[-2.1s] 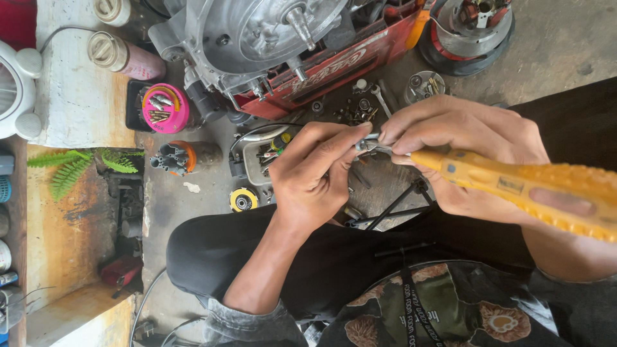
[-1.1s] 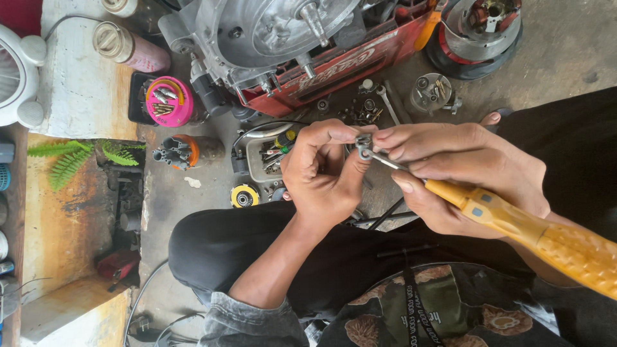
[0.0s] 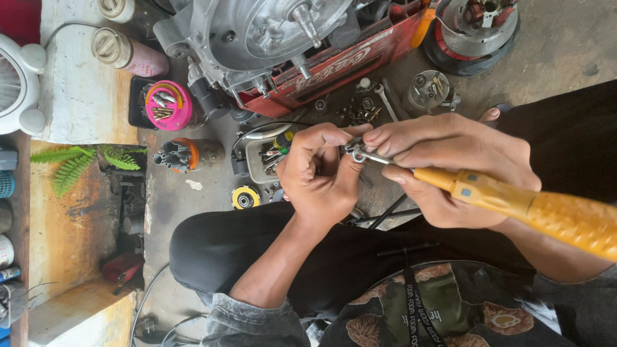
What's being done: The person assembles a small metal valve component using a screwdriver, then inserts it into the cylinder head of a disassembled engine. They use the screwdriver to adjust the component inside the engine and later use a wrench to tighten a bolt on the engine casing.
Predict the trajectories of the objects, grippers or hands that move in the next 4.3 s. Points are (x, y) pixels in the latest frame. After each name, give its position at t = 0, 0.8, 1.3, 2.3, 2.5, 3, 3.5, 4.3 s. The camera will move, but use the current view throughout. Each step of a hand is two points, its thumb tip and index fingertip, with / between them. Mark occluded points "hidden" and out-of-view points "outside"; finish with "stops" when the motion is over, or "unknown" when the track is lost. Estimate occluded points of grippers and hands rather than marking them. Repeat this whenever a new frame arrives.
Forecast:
yellow-handled screwdriver: (474, 189) (473, 187) (474, 182) (465, 192) (470, 189) (464, 193) (487, 175) (461, 190)
right hand: (383, 166)/(399, 160) (389, 161)/(401, 158) (390, 161)/(402, 155) (382, 165)/(395, 160) (385, 164)/(398, 162) (381, 165)/(395, 156) (402, 160)/(411, 151) (378, 170)/(391, 159)

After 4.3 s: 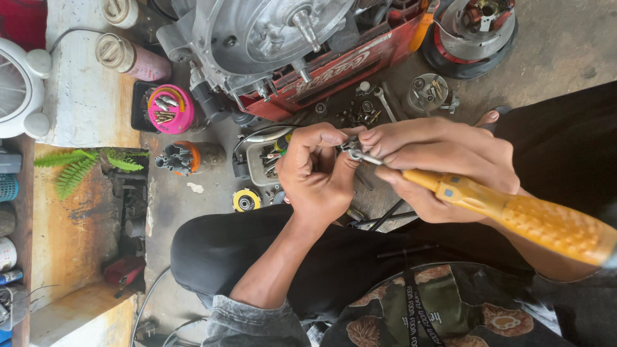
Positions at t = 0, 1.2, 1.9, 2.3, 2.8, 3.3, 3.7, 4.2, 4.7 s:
yellow-handled screwdriver: (457, 190) (453, 170) (431, 99) (399, 100) (408, 85) (492, 21) outside outside outside
small metal valve screw with spring: (352, 148) (352, 139) (343, 105) (369, 126) (368, 122) (391, 74) outside outside outside
left hand: (355, 143)/(338, 145) (366, 141)/(340, 139) (349, 120)/(357, 99) (381, 136)/(362, 119) (369, 132)/(366, 111) (378, 93)/(371, 89) outside outside outside
right hand: (376, 171)/(388, 160) (384, 150)/(395, 144) (397, 110)/(383, 110) (373, 122)/(371, 110) (380, 109)/(377, 102) (438, 48)/(431, 57) outside outside outside

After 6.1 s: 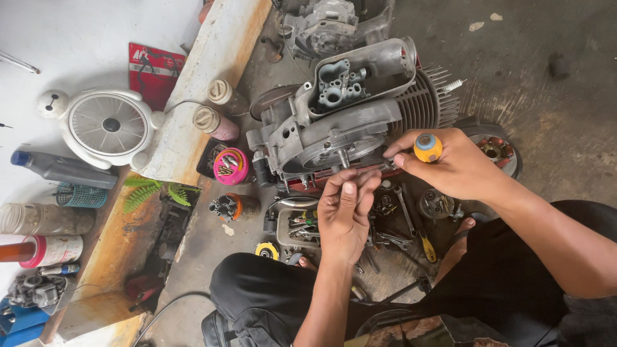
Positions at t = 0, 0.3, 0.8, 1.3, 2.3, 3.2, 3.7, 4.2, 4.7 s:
yellow-handled screwdriver: (428, 150) (429, 150) (439, 147) (434, 151) (422, 155) (426, 148) (430, 143) (434, 138) (453, 123)
small metal valve screw with spring: (386, 166) (387, 166) (392, 164) (392, 167) (396, 167) (393, 167) (393, 162) (400, 156) (405, 144)
left hand: (350, 185)/(355, 173) (335, 175)/(360, 172) (357, 166)/(362, 161) (379, 168)/(377, 142) (386, 168)/(396, 160) (392, 172)/(397, 156) (395, 166)/(394, 153) (397, 159)/(401, 150) (409, 164)/(399, 132)
right hand: (397, 158)/(386, 159) (400, 157)/(390, 157) (406, 155)/(394, 156) (401, 157)/(390, 161) (400, 163)/(394, 168) (403, 158)/(396, 162) (403, 161)/(391, 154) (404, 159)/(391, 150) (416, 146)/(410, 131)

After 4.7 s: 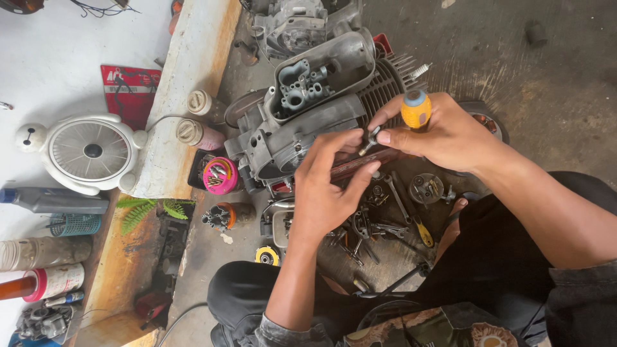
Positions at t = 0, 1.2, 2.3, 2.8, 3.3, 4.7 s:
yellow-handled screwdriver: (415, 114) (381, 42) (391, 20) outside (436, 8) (407, 26)
small metal valve screw with spring: (371, 140) (346, 52) (346, 63) (344, 61) (344, 60) hidden
left hand: (374, 162)/(358, 131) (338, 51)/(346, 47) (345, 67)/(348, 63) (346, 67)/(343, 69) (348, 64)/(342, 69) (347, 67)/(337, 73)
right hand: (382, 141)/(375, 126) (355, 50)/(353, 47) (369, 34)/(377, 24) outside outside outside

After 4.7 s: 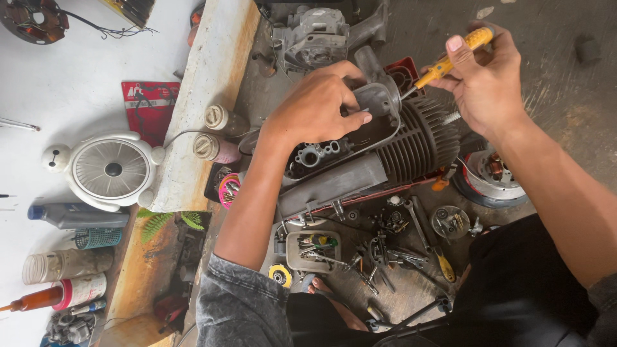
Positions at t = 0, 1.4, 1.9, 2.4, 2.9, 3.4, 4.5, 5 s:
yellow-handled screwdriver: (439, 69) (421, 78) (418, 80) (413, 80) (412, 83) (415, 83) (415, 89) (415, 91)
left hand: (369, 118)/(357, 120) (338, 110)/(360, 116) (343, 120)/(359, 114) (342, 118)/(356, 114) (344, 119)/(355, 115) (342, 116)/(355, 109) (347, 121)/(355, 112) (348, 110)/(354, 112)
right hand: (453, 39)/(469, 36) (437, 46)/(446, 43) (431, 55)/(442, 49) (429, 60)/(434, 54) (426, 64)/(433, 58) (437, 66)/(459, 46) (443, 74)/(460, 54) (442, 74)/(453, 56)

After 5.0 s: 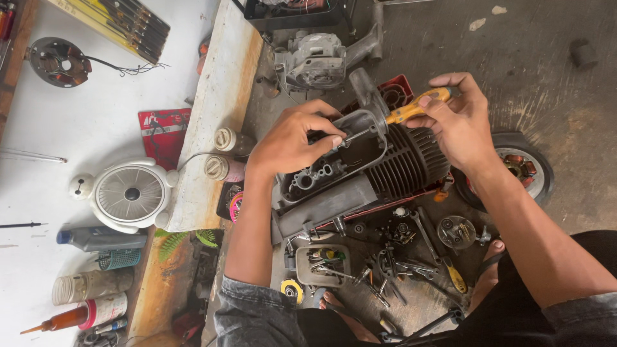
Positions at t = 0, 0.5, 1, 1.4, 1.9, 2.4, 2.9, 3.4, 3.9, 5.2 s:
left hand: (338, 137)/(343, 138) (326, 138)/(341, 137) (317, 138)/(340, 140) (317, 137)/(338, 139) (316, 138)/(337, 146) (316, 141)/(341, 142) (316, 141)/(341, 143) (318, 141)/(341, 142) (317, 141)/(341, 143) (330, 133)/(342, 137)
right hand: (425, 97)/(435, 80) (420, 95)/(424, 84) (417, 94)/(413, 85) (414, 91)/(424, 75) (418, 92)/(437, 84) stops

